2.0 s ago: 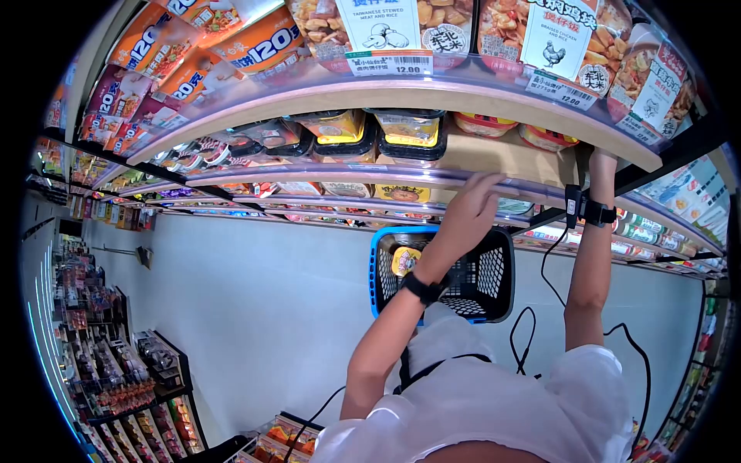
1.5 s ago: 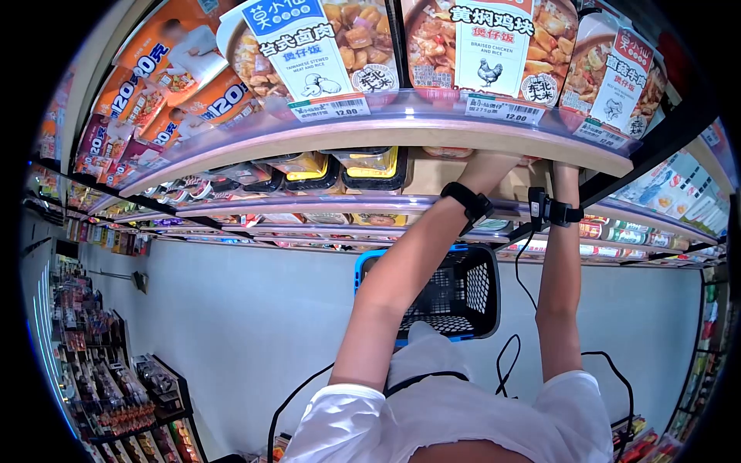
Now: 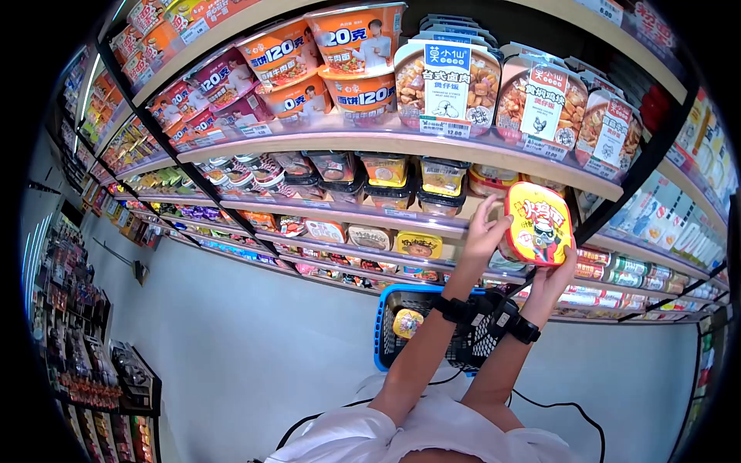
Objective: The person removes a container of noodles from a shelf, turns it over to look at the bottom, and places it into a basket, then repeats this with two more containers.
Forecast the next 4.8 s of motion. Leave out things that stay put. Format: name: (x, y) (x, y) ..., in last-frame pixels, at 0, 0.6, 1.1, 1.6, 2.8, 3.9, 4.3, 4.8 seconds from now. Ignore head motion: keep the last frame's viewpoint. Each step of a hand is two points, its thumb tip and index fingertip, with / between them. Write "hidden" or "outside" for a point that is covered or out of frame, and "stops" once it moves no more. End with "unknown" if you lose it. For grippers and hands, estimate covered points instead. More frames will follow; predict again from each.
yellow and red noodle container: (536, 223) (341, 347) (284, 376) (252, 386) (247, 403) (259, 390) (255, 378) (258, 380)
left hand: (509, 215)/(495, 196) (315, 352)/(324, 325) (279, 399)/(224, 320) (247, 405)/(177, 364) (242, 406)/(180, 383) (221, 416)/(209, 353) (236, 410)/(214, 357) (225, 394)/(217, 356)
right hand: (567, 247)/(567, 233) (373, 333)/(354, 324) (306, 378)/(286, 352) (341, 397)/(292, 363) (297, 407)/(275, 377) (334, 404)/(304, 383) (321, 412)/(301, 386) (326, 405)/(294, 388)

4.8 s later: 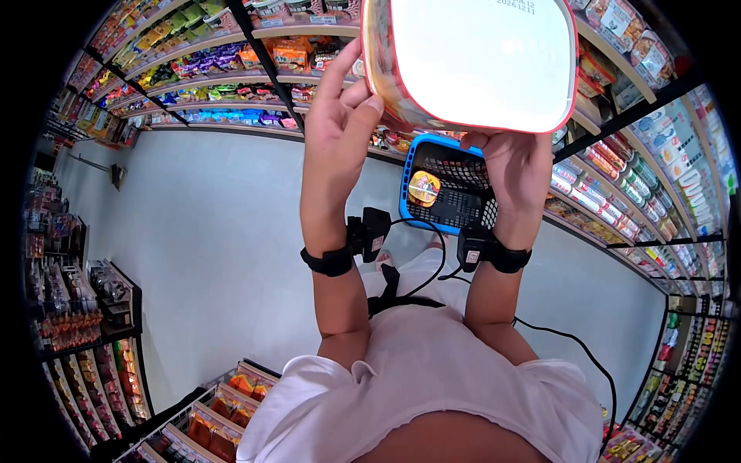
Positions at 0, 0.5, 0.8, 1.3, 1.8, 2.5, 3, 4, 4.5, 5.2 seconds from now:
yellow and red noodle container: (469, 60) (459, 58) (459, 65) (444, 63) (448, 72) (468, 76) (467, 74) (463, 71) (457, 81) (440, 134)
left hand: (376, 93)/(365, 46) (368, 90)/(357, 40) (401, 103)/(366, 36) (387, 93)/(355, 44) (389, 101)/(357, 49) (409, 112)/(367, 50) (408, 111)/(364, 50) (426, 108)/(368, 51) (405, 114)/(375, 65) (404, 101)/(402, 60)
right hand: (544, 112)/(498, 92) (538, 115)/(501, 76) (519, 116)/(505, 80) (502, 106)/(499, 71) (507, 118)/(499, 82) (524, 131)/(513, 85) (519, 130)/(513, 83) (513, 116)/(511, 78) (509, 132)/(519, 89) (499, 117)/(499, 83)

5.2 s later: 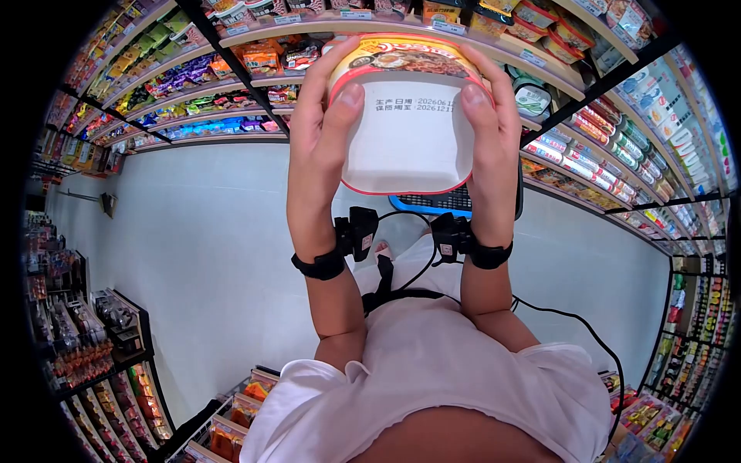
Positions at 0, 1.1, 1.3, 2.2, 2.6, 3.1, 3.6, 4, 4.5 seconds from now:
yellow and red noodle container: (408, 116) (427, 105) (431, 109) (446, 175) (432, 177) (410, 169) stops
left hand: (360, 88)/(356, 46) (389, 60)/(388, 35) (390, 56)/(394, 41) (422, 138)/(423, 136) (417, 170)/(412, 170) (400, 169)/(392, 171) (421, 137)/(424, 138) (344, 110)/(346, 109) (336, 134)/(336, 133)
right hand: (466, 89)/(464, 54) (482, 73)/(477, 51) (479, 66)/(470, 50) (460, 149)/(447, 169) (437, 169)/(435, 171) (424, 172)/(424, 175) (445, 167)/(444, 166) (473, 134)/(470, 129) (568, 32)/(559, 39)

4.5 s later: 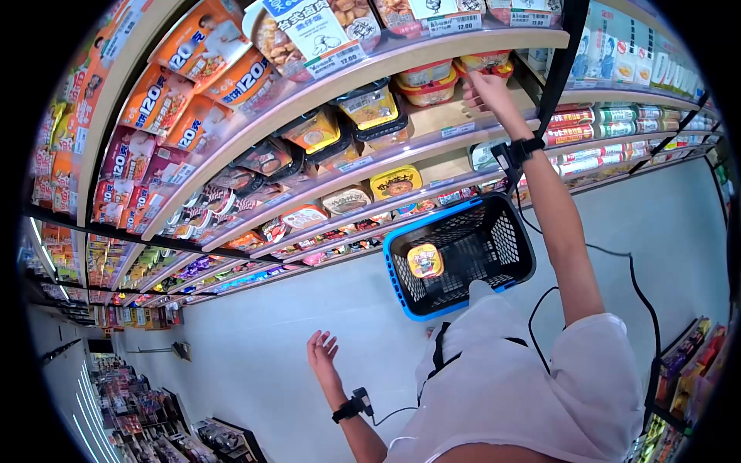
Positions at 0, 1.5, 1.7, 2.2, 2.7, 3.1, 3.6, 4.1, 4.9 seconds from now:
yellow and red noodle container: (424, 73) (400, 143) (398, 152) (397, 164) (343, 155) (337, 185) (307, 273) (350, 318) (356, 314)
left hand: (317, 341)/(319, 332) (412, 207)/(356, 173) (413, 227)/(334, 206) (415, 226)/(361, 207) (373, 213)/(335, 199) (357, 249)/(333, 236) (312, 387)/(295, 370) (323, 416)/(325, 401) (307, 415)/(318, 406)
right hand: (470, 70)/(467, 86) (490, 116)/(505, 158) (472, 134)/(467, 169) (465, 147)/(459, 183) (426, 169)/(418, 182) (415, 199)/(414, 214) (380, 353)/(386, 354) (378, 432)/(381, 422) (379, 422)/(378, 400)

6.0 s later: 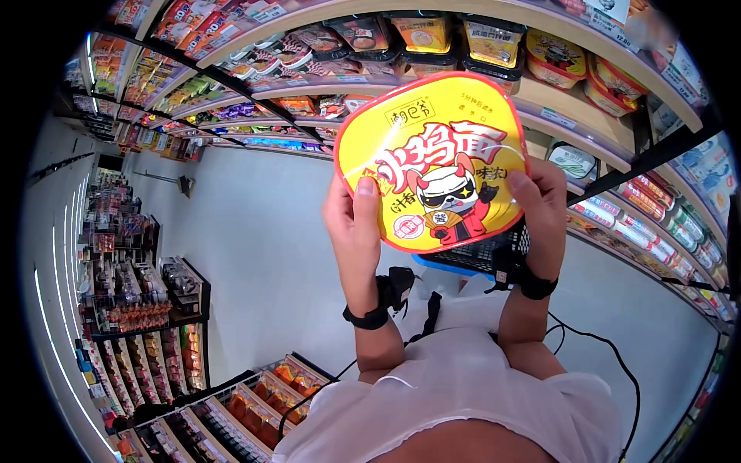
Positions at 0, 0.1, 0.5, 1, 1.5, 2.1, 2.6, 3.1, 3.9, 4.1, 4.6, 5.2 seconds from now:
yellow and red noodle container: (431, 163) (441, 163) (478, 192) (501, 205) (488, 238) (478, 279) (467, 273) (449, 229) (456, 212) (461, 203) (457, 156) (430, 159)
left hand: (361, 175)/(371, 163) (363, 185)/(375, 168) (392, 183)/(406, 154) (429, 217)/(427, 193) (427, 219)/(412, 232) (439, 230)/(418, 236) (424, 222)/(407, 237) (373, 202)/(375, 217) (363, 189)/(370, 204) (358, 188)/(368, 180) (417, 190)/(411, 165) (404, 188)/(432, 160)
right hand: (512, 170)/(496, 168) (530, 167)/(513, 166) (563, 167)/(536, 166) (583, 176)/(561, 173) (546, 198)/(559, 209) (503, 230)/(522, 223) (489, 214)/(506, 221) (497, 171)/(482, 156) (503, 167)/(486, 142) (519, 159)/(505, 135) (549, 137)/(538, 110) (491, 123)/(475, 119)

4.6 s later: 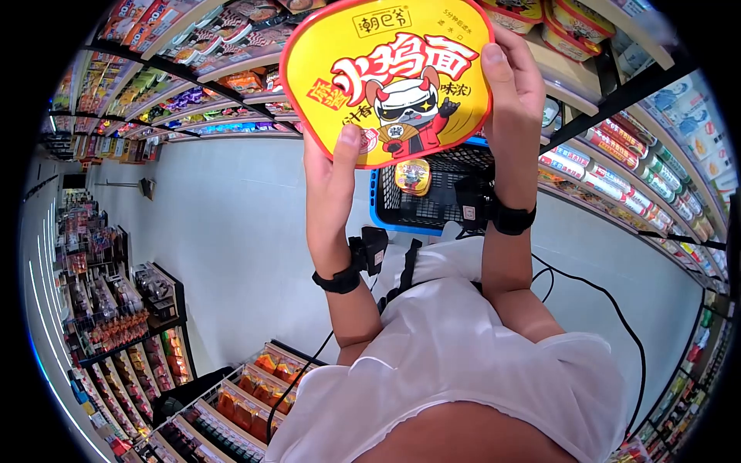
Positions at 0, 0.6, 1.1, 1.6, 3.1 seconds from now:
yellow and red noodle container: (389, 80) (365, 96) (347, 78) (399, 70) (406, 47)
left hand: (347, 122)/(343, 103) (337, 128)/(369, 99) (304, 106)/(320, 92) (322, 88)/(292, 66) (378, 111)/(315, 74)
right hand: (494, 47)/(479, 27) (430, 51)/(413, 51) (451, 52)/(413, 33) (487, 36)/(453, 29) (488, 42)/outside

